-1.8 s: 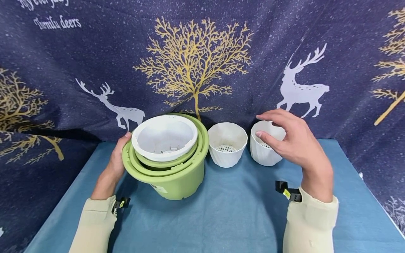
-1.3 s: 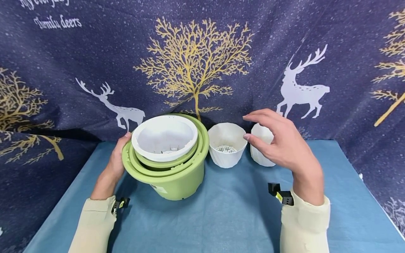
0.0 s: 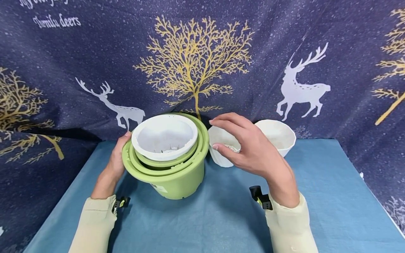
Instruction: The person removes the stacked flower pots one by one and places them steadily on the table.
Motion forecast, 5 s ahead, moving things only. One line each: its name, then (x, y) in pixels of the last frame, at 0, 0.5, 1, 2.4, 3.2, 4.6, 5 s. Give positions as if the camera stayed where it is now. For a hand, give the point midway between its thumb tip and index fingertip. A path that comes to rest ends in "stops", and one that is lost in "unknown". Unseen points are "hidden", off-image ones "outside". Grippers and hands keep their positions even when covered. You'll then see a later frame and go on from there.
right hand: (211, 135) (199, 140) (193, 144) (180, 152) (179, 152) (179, 146) (179, 145)

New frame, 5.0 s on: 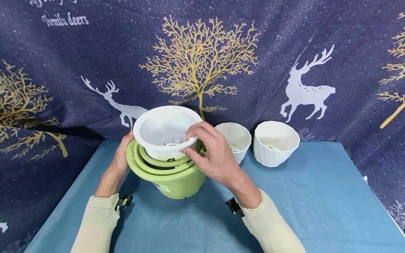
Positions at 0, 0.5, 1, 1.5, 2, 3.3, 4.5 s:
white round-rimmed flower pot with yellow label: (167, 134) (167, 131) (167, 129) (170, 124) (175, 119) (193, 108) (225, 98)
right hand: (183, 145) (185, 141) (186, 139) (191, 134) (197, 130) (216, 123) (246, 116)

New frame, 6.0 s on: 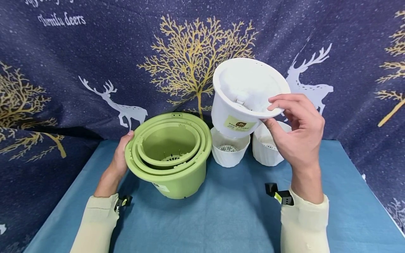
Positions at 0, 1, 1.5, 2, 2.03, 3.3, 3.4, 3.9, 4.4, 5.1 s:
white round-rimmed flower pot with yellow label: (247, 98) (262, 96) (268, 96) (275, 95) (275, 95) (288, 93) (289, 93) (292, 93) stops
right hand: (267, 111) (282, 108) (289, 106) (296, 105) (297, 105) (310, 103) (311, 104) (313, 103) (315, 104) (317, 104)

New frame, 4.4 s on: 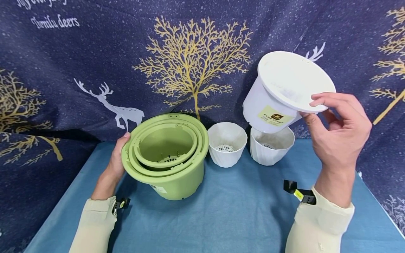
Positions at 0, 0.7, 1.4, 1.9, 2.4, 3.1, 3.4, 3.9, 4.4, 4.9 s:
white round-rimmed flower pot with yellow label: (288, 93) (290, 93) (293, 94) (297, 95) (304, 95) (310, 95) (314, 96) (322, 98) (330, 99) (339, 103)
right hand: (309, 103) (312, 103) (314, 104) (320, 104) (324, 105) (330, 105) (334, 106) (341, 106) (346, 109) (354, 110)

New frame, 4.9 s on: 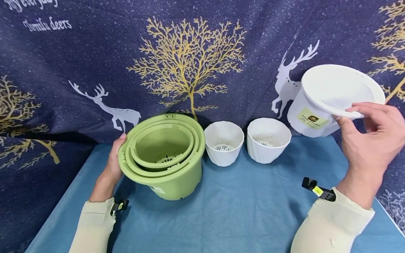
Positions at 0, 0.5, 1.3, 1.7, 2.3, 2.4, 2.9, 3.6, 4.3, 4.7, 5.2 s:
white round-rimmed flower pot with yellow label: (333, 100) (332, 109) (332, 115) (328, 124) (324, 129) (323, 130) (324, 132) (320, 136) stops
right hand: (348, 107) (347, 113) (339, 126) (335, 133) (329, 136) (329, 136) (327, 137) (323, 143) (320, 141) (328, 133) (311, 122)

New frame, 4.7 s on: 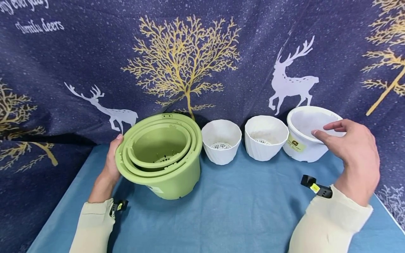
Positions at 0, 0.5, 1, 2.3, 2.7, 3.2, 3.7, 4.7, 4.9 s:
right hand: (325, 129) (308, 119) (284, 116) (250, 121) (236, 124) (228, 127) (214, 131) (186, 145) (181, 150)

